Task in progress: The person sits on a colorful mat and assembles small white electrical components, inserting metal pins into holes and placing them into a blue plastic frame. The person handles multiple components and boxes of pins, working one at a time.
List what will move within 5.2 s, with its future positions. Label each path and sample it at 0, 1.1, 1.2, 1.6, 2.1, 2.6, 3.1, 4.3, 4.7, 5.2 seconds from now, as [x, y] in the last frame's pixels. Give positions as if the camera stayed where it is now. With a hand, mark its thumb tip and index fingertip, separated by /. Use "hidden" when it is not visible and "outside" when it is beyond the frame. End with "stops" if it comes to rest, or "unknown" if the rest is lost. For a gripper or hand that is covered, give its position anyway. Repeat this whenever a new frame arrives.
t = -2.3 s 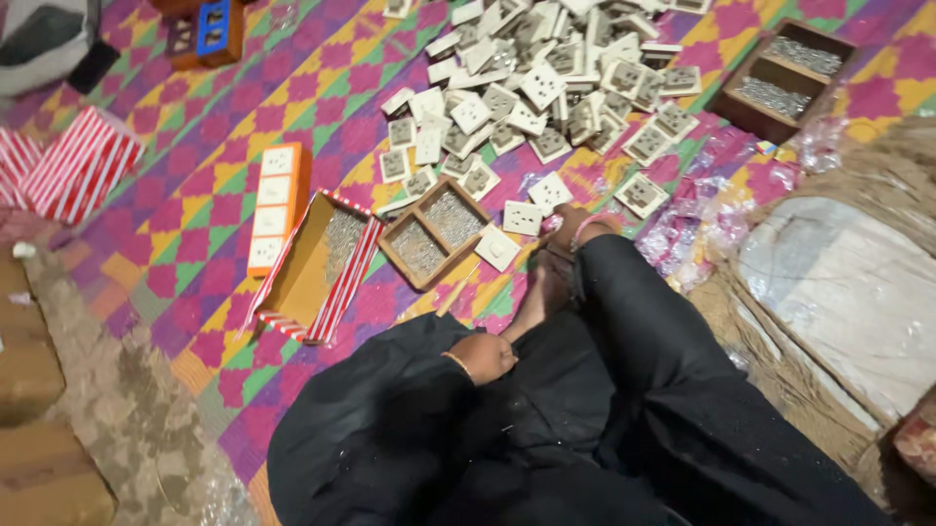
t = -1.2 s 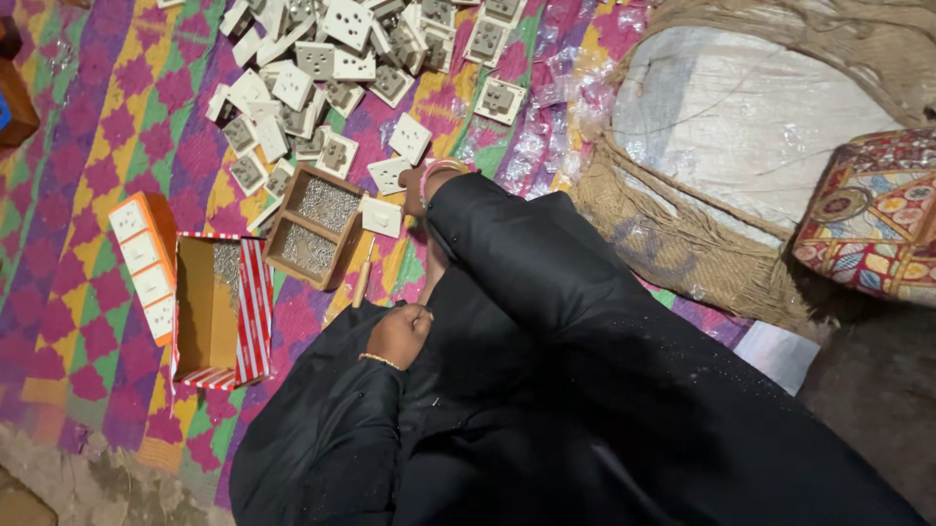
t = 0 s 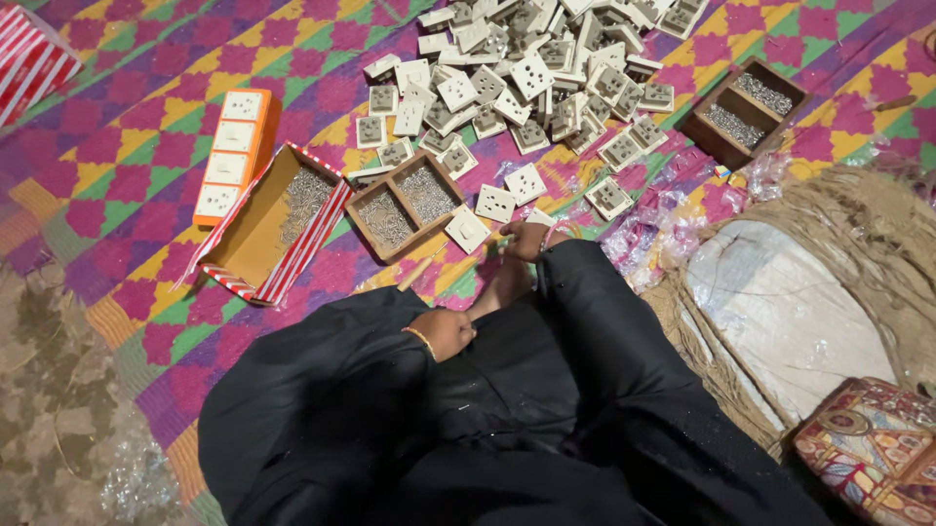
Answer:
red-and-white striped cardboard box of screws: [273, 225] [273, 225] [273, 225] [273, 225] [273, 225] [273, 225] [286, 223] [296, 214] stops
left hand: [472, 335]/[466, 333] [471, 330]/[464, 328] [472, 331]/[464, 330] [472, 335]/[466, 333] [469, 337]/[464, 335] [307, 239]/[298, 241] [250, 277]/[243, 273] [274, 286]/[271, 283] stops
right hand: [503, 251]/[505, 231] [496, 205]/[482, 197] [500, 199]/[481, 195] [497, 256]/[499, 235] [499, 254]/[496, 238] [499, 260]/[499, 246] [497, 255]/[500, 242] [507, 255]/[508, 242] stops

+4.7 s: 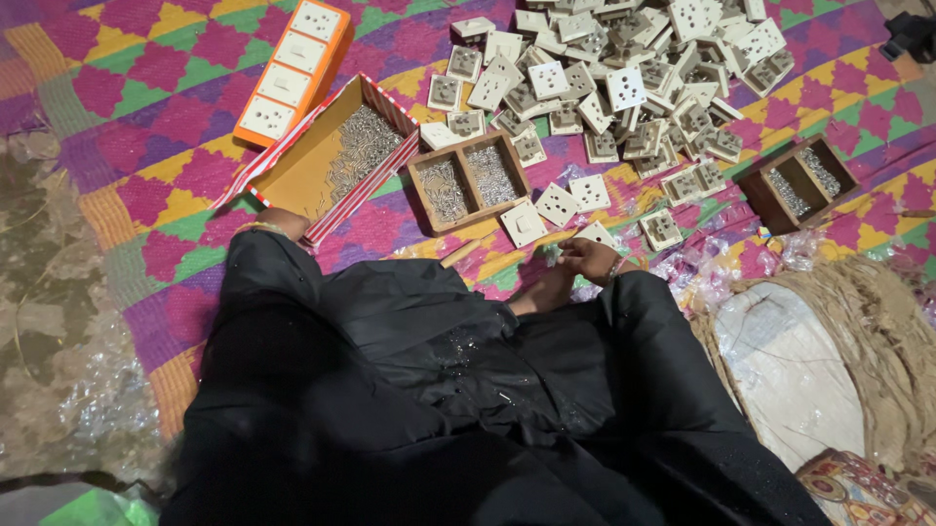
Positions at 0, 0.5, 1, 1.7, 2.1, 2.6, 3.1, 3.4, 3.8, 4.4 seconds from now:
right hand: [564, 261]/[563, 247] [564, 262]/[563, 247] [573, 243]/[567, 231] [616, 196]/[603, 197] [632, 189]/[617, 191] [632, 190]/[617, 193] [625, 194]/[614, 189] [621, 196]/[610, 194] [616, 200]/[607, 196] [611, 201]/[601, 196]

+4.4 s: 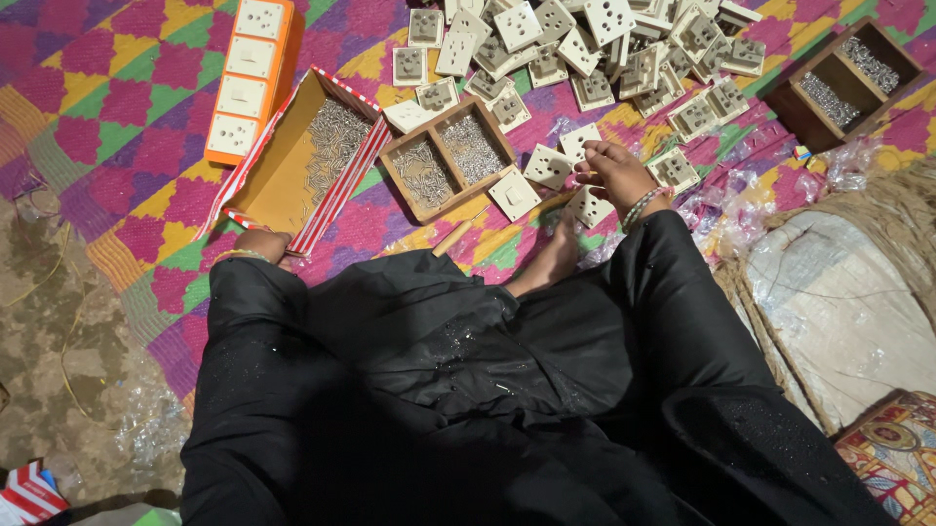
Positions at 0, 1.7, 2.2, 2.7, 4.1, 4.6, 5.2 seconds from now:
red-and-white striped cardboard box of screws: [303, 161] [283, 177] stops
blue four-slot faceplate: hidden hidden hidden hidden outside [64, 360] outside
open wooden switchboard base box: hidden hidden hidden hidden [53, 351] [90, 371] [51, 359]
green-faced wooden switchboard box: hidden hidden hidden hidden [133, 429] [189, 429] [165, 411]
purple-faced wooden switchboard box: hidden hidden hidden [567, 30] [159, 441] [208, 437] hidden
left hand: [290, 235]/[287, 245] outside unknown
right hand: [591, 151]/[584, 147] outside unknown

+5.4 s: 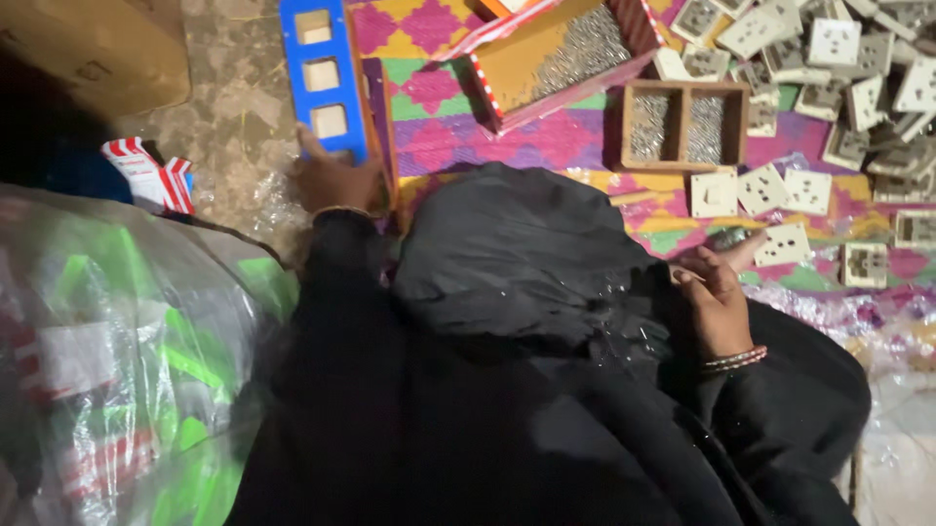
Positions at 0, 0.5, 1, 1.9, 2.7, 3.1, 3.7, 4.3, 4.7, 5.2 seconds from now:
blue four-slot faceplate: [322, 73] [493, 95] outside outside [935, 405] outside stops
open wooden switchboard base box: [361, 80] [535, 121] outside outside [918, 396] outside stops
green-faced wooden switchboard box: [376, 176] [373, 152] stops
white square switch: [714, 194] [714, 194] [714, 194] [714, 194] [714, 194] [714, 194] [712, 231] [651, 253] [632, 252] [649, 252]
white five-hole socket: [760, 190] [760, 190] [760, 190] [760, 190] [760, 190] [760, 190] [760, 190] [760, 190] [760, 223] [753, 239]
left hand: [377, 161]/[294, 124] [463, 167]/[410, 89] [706, 314]/[777, 270] [653, 297]/[685, 260] [639, 295]/[646, 272] [643, 297]/[651, 277] [647, 300]/[650, 277] [660, 242]/[658, 235] [633, 247]/[639, 230] [659, 240]/[659, 218]
right hand: [685, 275]/[695, 245] [690, 294]/[696, 262] [767, 338]/[864, 281] [903, 383]/outside [860, 404]/[926, 397] [763, 261]/[786, 243] [738, 234]/[751, 237] [709, 251]/[710, 246] [798, 246]/[809, 237] [810, 239]/[813, 240]

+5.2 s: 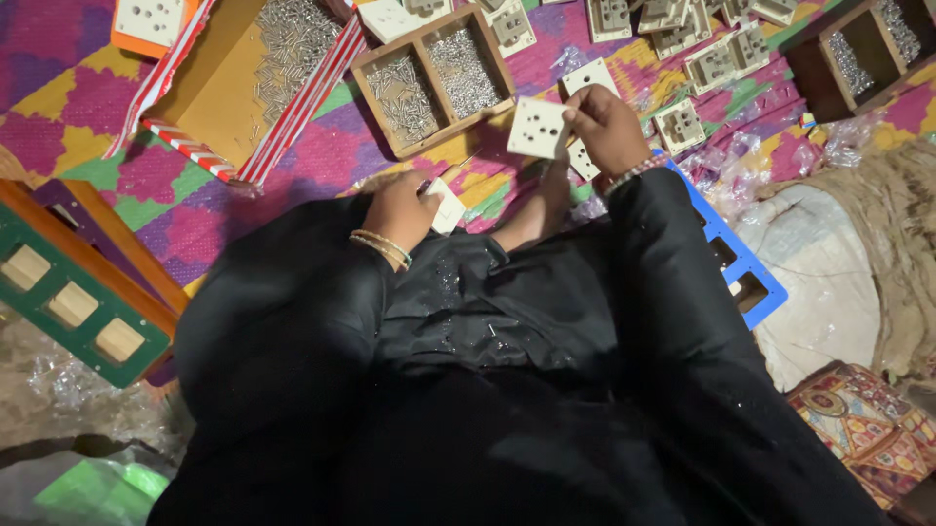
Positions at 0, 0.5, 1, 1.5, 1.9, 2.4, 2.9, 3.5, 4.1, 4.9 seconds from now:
blue four-slot faceplate: [717, 245] [717, 245] [692, 224] [639, 180] [708, 224] [642, 390] [583, 283] [602, 211] stops
white five-hole socket: [538, 129] [486, 193] [467, 122] [473, 114] [474, 94] [481, 120] [514, 146] [495, 154] [498, 154] [506, 164]
left hand: [438, 194]/[428, 170] [460, 194]/[469, 182] [436, 155]/[438, 134] [437, 152]/[439, 129] [433, 142]/[435, 117] [426, 183]/[437, 161] [465, 184]/[478, 165] [467, 182]/[473, 168] [464, 178]/[474, 175] [480, 193]/[482, 205]
right hand: [568, 114]/[571, 113] [539, 167]/[543, 143] [619, 203]/[674, 147] [615, 194]/[679, 140] [647, 191]/[712, 112] [572, 258]/[604, 163] [523, 232]/[536, 124] [524, 213]/[524, 113] [524, 213]/[518, 129] [530, 217]/[511, 146]

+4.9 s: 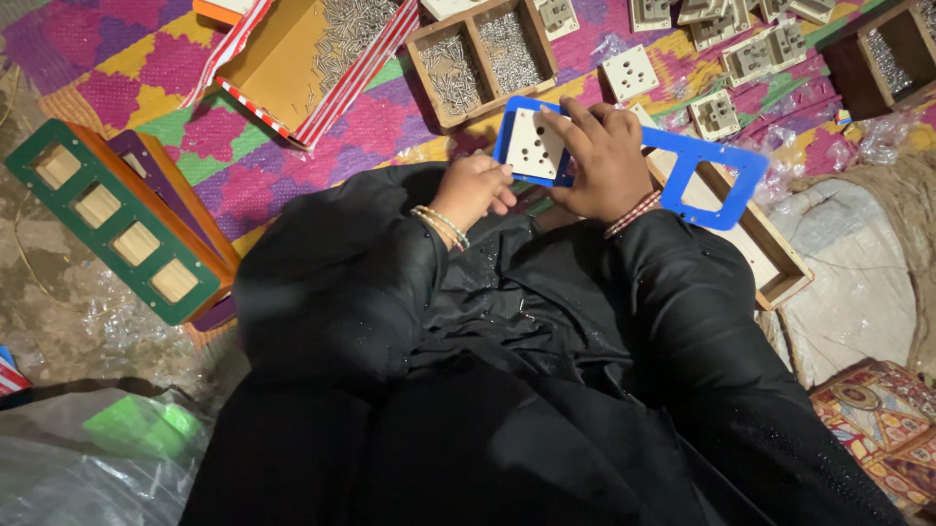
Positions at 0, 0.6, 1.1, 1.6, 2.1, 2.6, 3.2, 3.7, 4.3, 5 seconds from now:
light wooden two-compartment tray of screws: [480, 60] [480, 60] [480, 60] [480, 60] [474, 59] [478, 116] [461, 123] [479, 114] stops
blue four-slot faceplate: [629, 164] [622, 160] [656, 156] [656, 153] [652, 151] [651, 154] [627, 148] [634, 156] [626, 162] [635, 167]
white square switch: hidden hidden [482, 176] [386, 136] [377, 115] stops
white five-hole socket: [535, 143] [533, 137] [569, 115] [573, 107] [568, 107] [563, 114] [543, 121] [539, 130] [532, 145] [544, 140]
left hand: [508, 169]/[509, 182] [513, 168]/[479, 84] [464, 164]/[458, 158] [358, 108]/[353, 110] [468, 121]/[467, 114] [455, 162]/[457, 161] [445, 150]/[443, 151] [476, 113]/[471, 112] [513, 105]/[508, 101] [526, 137]/[529, 107]
right hand: [555, 190]/[543, 116] [554, 183]/[569, 97] [572, 167]/[605, 81] [578, 162]/[609, 80] [576, 161]/[604, 77] [571, 167]/[597, 83] [557, 170]/[581, 85] [560, 180]/[568, 98] [557, 189]/[557, 108] [559, 185]/[562, 112]

